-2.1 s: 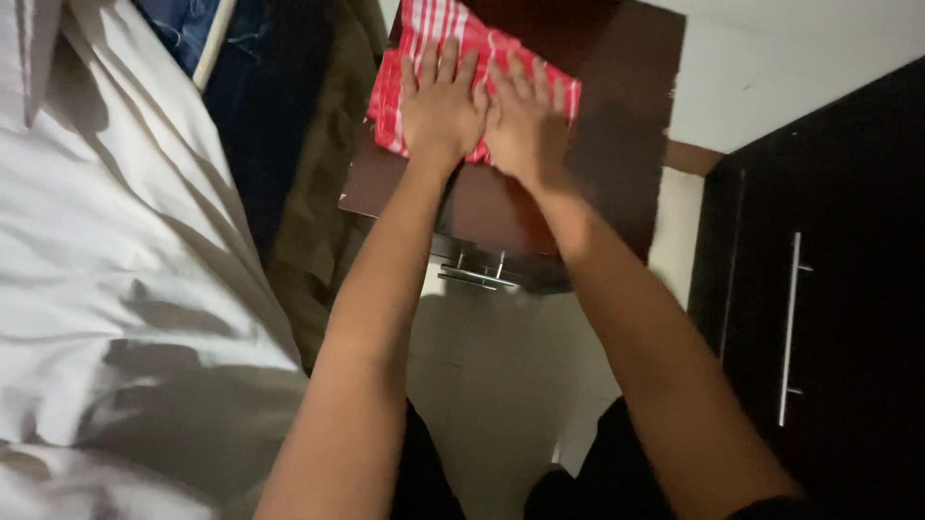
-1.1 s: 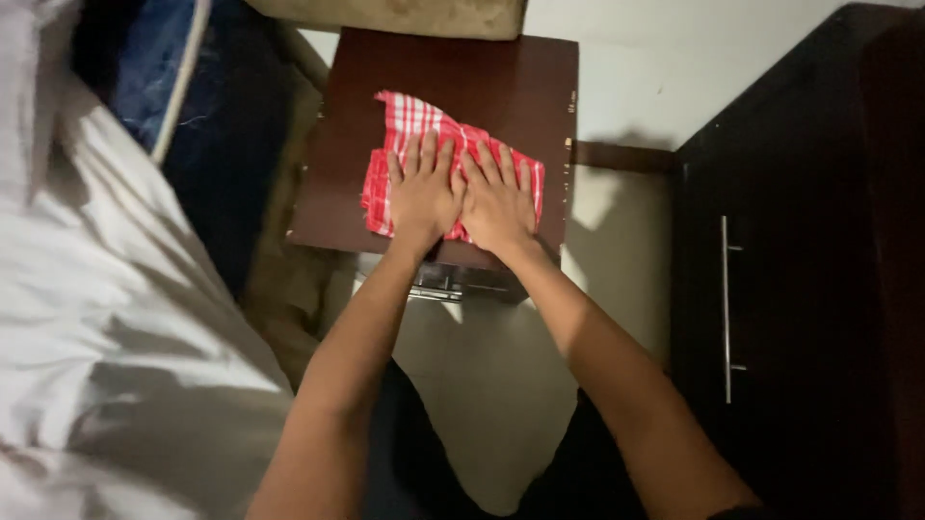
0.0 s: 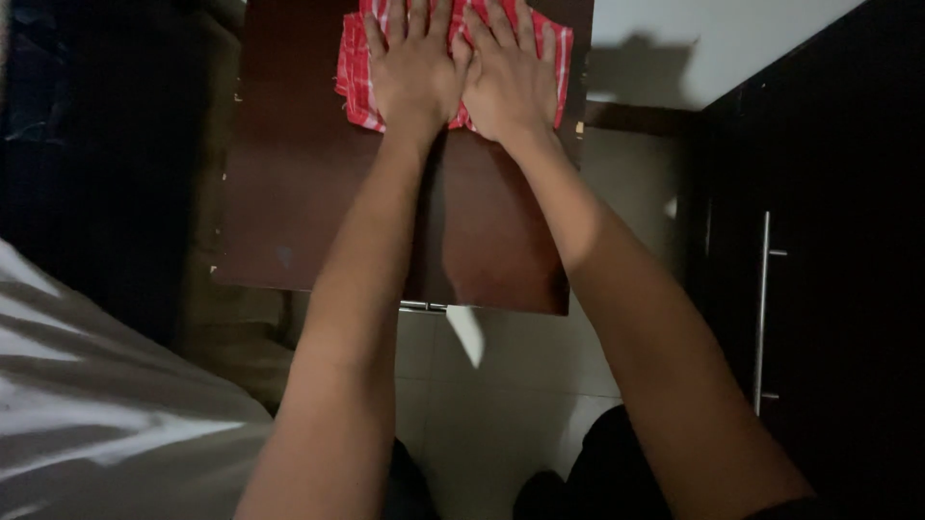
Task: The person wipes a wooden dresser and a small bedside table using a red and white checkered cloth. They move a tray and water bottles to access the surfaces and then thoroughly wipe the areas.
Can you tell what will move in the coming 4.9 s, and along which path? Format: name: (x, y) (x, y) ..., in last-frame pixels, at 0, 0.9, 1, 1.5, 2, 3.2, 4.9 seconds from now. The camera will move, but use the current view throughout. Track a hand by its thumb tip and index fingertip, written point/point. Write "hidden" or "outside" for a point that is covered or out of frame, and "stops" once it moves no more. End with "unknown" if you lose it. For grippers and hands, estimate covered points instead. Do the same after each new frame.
red and white checkered cloth: (451, 55) (447, 150) (434, 170) (400, 138) (388, 105) (387, 196) (402, 38)
left hand: (464, 38)/outside (453, 151)/(434, 109) (444, 167)/(425, 125) (408, 134)/(385, 96) (398, 96)/(375, 57) (394, 191)/(369, 150) (412, 16)/(389, 30)
right hand: (473, 50)/(473, 7) (467, 162)/(462, 114) (458, 185)/(452, 137) (419, 145)/(413, 100) (405, 104)/(403, 64) (410, 206)/(401, 159) (429, 29)/(436, 31)

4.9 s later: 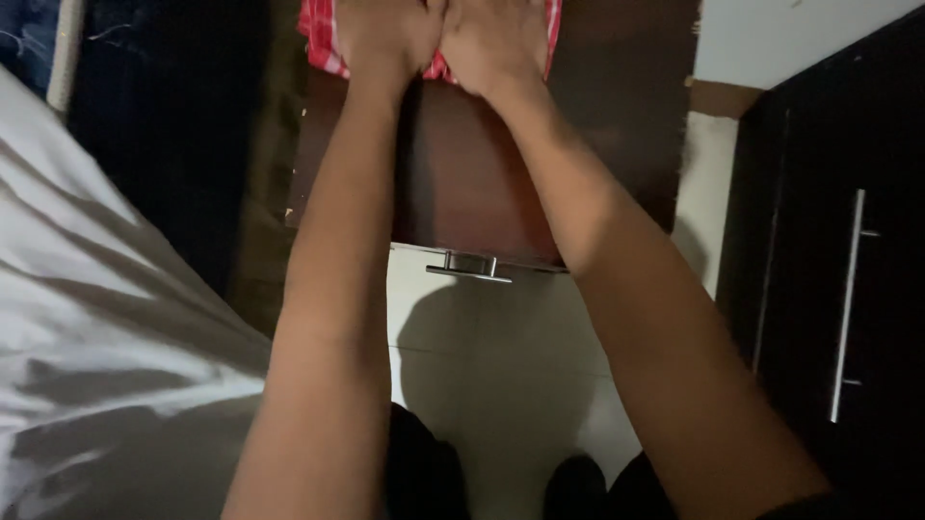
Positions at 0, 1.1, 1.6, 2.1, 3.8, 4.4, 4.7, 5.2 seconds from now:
red and white checkered cloth: (429, 17) (479, 157) (509, 79) (519, 39) (516, 111) (533, 54) (530, 49) (524, 41)
left hand: outside/(415, 8) (495, 157)/(478, 104) (522, 72)/(504, 22) (541, 3)/(510, 33) (535, 113)/(517, 63) (549, 36)/outside unknown
right hand: (459, 7)/(467, 10) (504, 175)/(507, 124) (533, 79)/(534, 36) (549, 19)/(553, 30) (545, 128)/(552, 77) (566, 42)/outside unknown

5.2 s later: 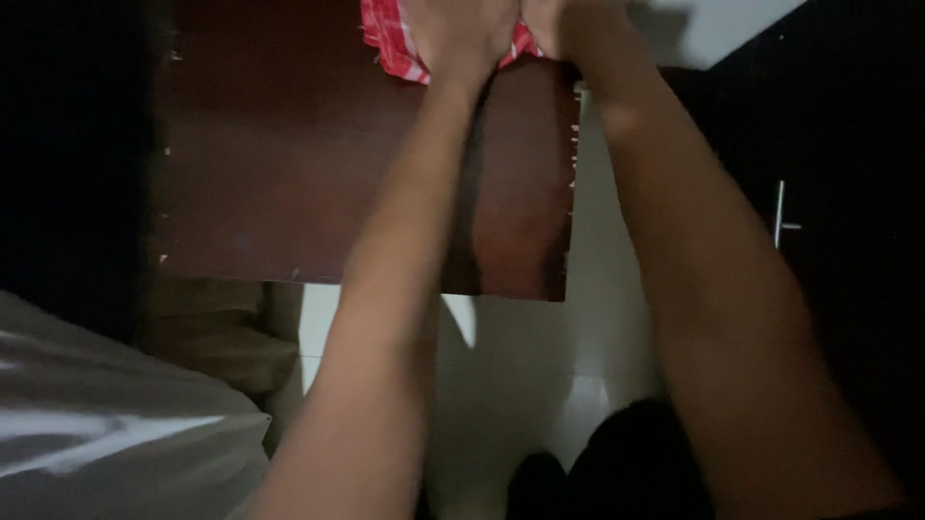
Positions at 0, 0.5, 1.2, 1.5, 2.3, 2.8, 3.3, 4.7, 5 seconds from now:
red and white checkered cloth: (465, 17) outside (492, 99) (487, 126) (481, 41) outside outside (452, 81) (441, 20)
left hand: outside/(476, 9) outside (510, 104)/(476, 32) (509, 126)/(473, 55) (496, 33)/outside outside outside (474, 82)/(438, 18) (459, 21)/outside

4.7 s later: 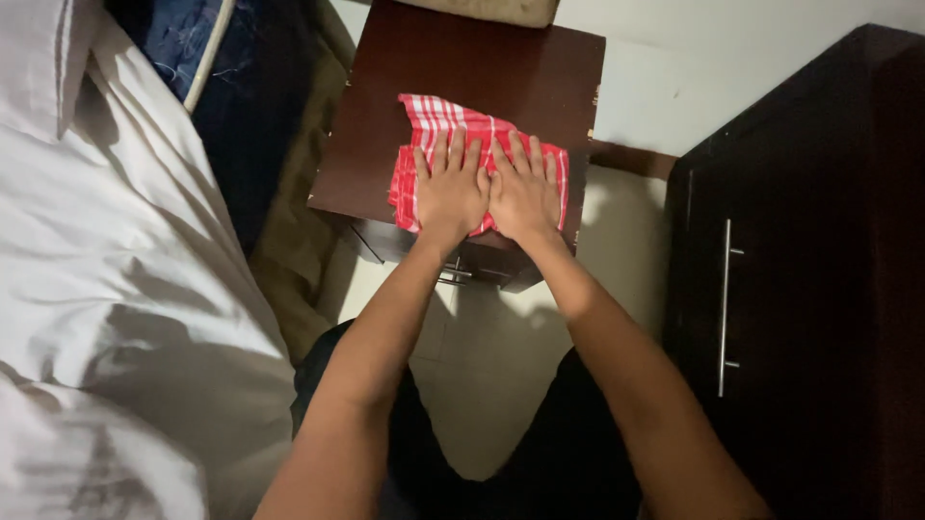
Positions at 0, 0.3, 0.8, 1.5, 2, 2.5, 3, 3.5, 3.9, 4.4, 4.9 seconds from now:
red and white checkered cloth: (476, 169) (474, 140) (474, 113) (466, 86) (457, 117) (459, 188) (419, 151) (397, 79) (399, 74) (426, 143) (445, 153)
left hand: (485, 171)/(473, 139) (483, 142)/(473, 111) (480, 103)/(471, 73) (473, 77)/(461, 47) (467, 128)/(453, 90) (470, 179)/(446, 141) (425, 152)/(410, 110) (406, 80)/(395, 43) (408, 79)/(396, 41) (435, 146)/(414, 104) (452, 154)/(433, 114)
right hand: (493, 175)/(497, 141) (492, 145)/(497, 112) (492, 108)/(497, 77) (485, 84)/(490, 52) (475, 135)/(482, 94) (481, 182)/(479, 136) (437, 156)/(442, 114) (419, 87)/(420, 52) (419, 77)/(424, 41) (447, 145)/(449, 101) (465, 159)/(465, 116)

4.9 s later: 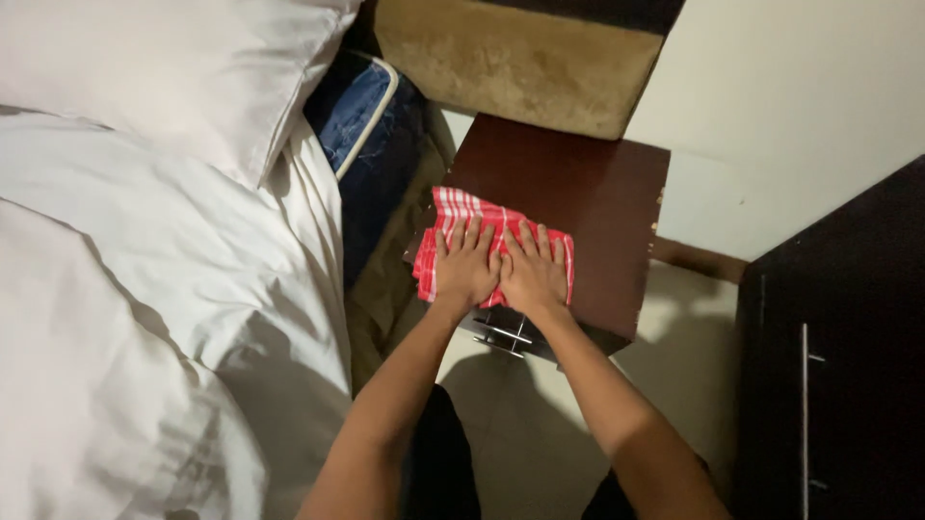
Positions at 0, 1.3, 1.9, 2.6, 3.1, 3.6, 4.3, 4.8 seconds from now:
red and white checkered cloth: (491, 253) (485, 199) (490, 243) (498, 220) (512, 196) (513, 196) (521, 238) (533, 215)
left hand: (496, 254)/(487, 225) (488, 202)/(485, 179) (494, 244)/(484, 218) (503, 222)/(496, 198) (517, 192)/(511, 171) unknown
right hand: (504, 258)/(509, 229) (496, 204)/(503, 180) (501, 249)/(506, 220) (509, 227)/(513, 201) (526, 200)/(528, 175) (526, 190)/(529, 181) (534, 247)/(538, 221) (546, 225)/(549, 200)

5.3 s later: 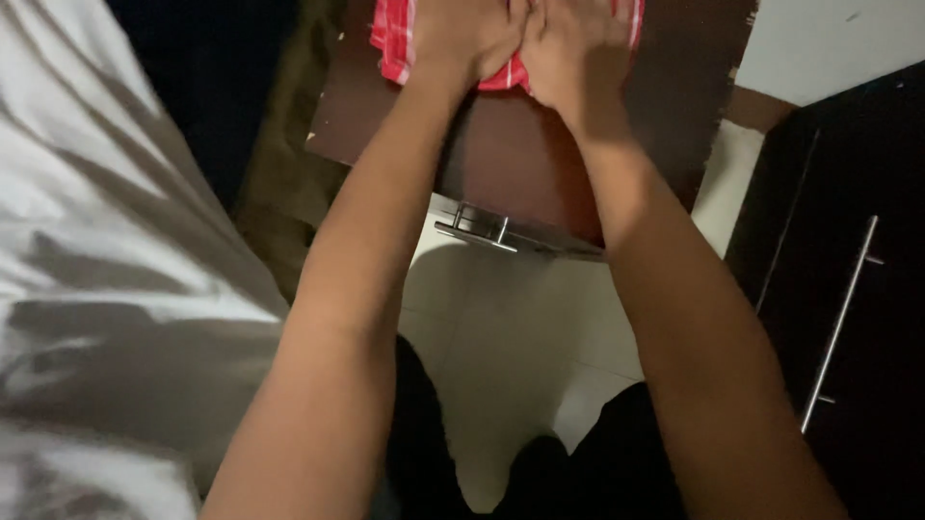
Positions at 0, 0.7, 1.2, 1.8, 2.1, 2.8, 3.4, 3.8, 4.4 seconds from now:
red and white checkered cloth: (503, 23) (496, 4) (514, 114) (527, 83) (540, 41) outside (544, 49) (546, 121) (611, 111)
left hand: outside/(499, 8) (514, 7)/outside (536, 110)/(516, 39) (550, 75)/(531, 5) (562, 32)/outside outside (569, 41)/outside (575, 113)/(554, 30) (631, 91)/(621, 6)
right hand: (536, 18)/(541, 10) (530, 17)/outside (553, 121)/(560, 45) (569, 98)/(571, 17) (578, 40)/outside outside (586, 64)/outside (597, 126)/(610, 39) (655, 117)/(674, 6)

